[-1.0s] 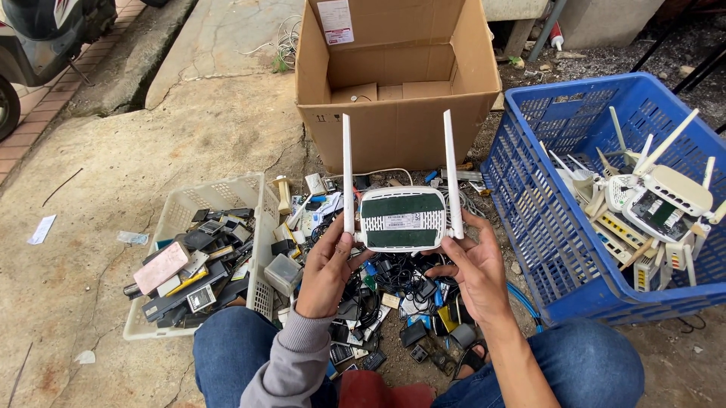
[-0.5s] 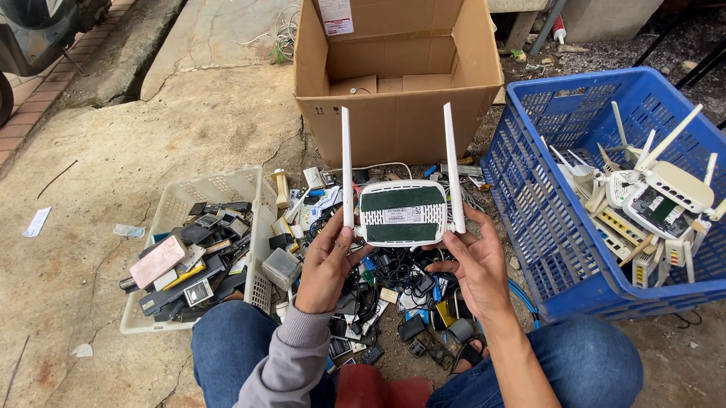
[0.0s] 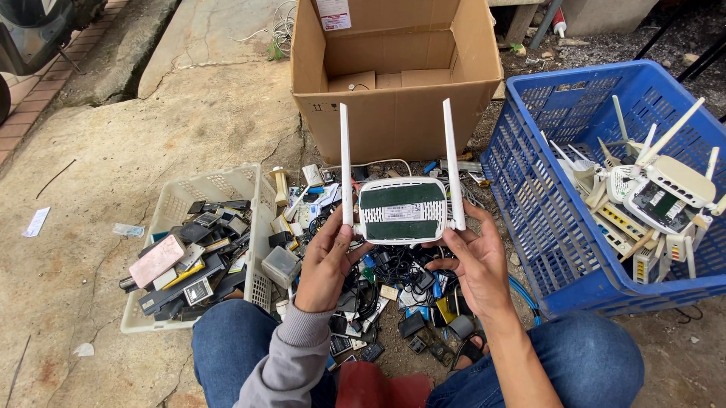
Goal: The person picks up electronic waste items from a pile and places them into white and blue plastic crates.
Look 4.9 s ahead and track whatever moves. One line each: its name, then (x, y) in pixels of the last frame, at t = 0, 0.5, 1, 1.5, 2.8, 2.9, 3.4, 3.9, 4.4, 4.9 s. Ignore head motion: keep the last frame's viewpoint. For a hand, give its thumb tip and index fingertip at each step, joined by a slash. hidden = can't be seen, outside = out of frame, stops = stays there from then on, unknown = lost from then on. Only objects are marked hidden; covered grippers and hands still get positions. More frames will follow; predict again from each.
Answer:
left hand: (345, 228)/(349, 202) (346, 227)/(347, 199) (349, 229)/(357, 209) (369, 217)/(366, 217) (361, 214)/(364, 205) (361, 215)/(364, 206) (358, 216)/(366, 212) (348, 213)/(365, 209) (365, 225)/(352, 210) (341, 219)/(355, 216)
right hand: (449, 233)/(460, 206) (452, 233)/(463, 198) (467, 224)/(469, 200) (448, 217)/(461, 212) (442, 222)/(430, 210) (442, 223)/(431, 210) (440, 224)/(434, 217) (438, 229)/(435, 217) (452, 228)/(439, 214) (422, 236)/(413, 225)

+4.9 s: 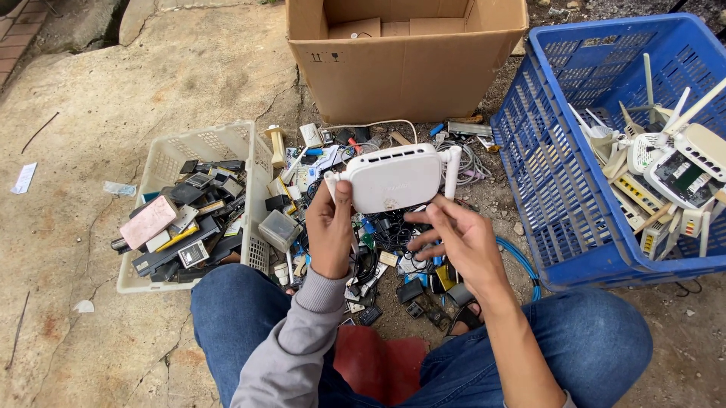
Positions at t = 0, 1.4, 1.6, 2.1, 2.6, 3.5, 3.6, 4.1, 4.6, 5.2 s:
white router with two antennas: (394, 179) (398, 176) (399, 175) (396, 173) (401, 171) (561, 135) (609, 134) (712, 156) (697, 169) hidden
left hand: (340, 185)/(356, 182) (339, 181)/(352, 166) (341, 181)/(352, 165) (347, 179)/(351, 161) (348, 178)/(352, 158) (505, 137)/(502, 114) (556, 128)/(549, 105) (662, 136)/(671, 116) (646, 146)/(650, 123) (559, 126)/(563, 100)
right hand: (429, 207)/(419, 193) (456, 196)/(445, 173) (455, 196)/(445, 172) (454, 192)/(442, 169) (459, 194)/(448, 170) (620, 173)/(608, 151) (657, 175)/(649, 157) outside outside (723, 169)/(708, 166)

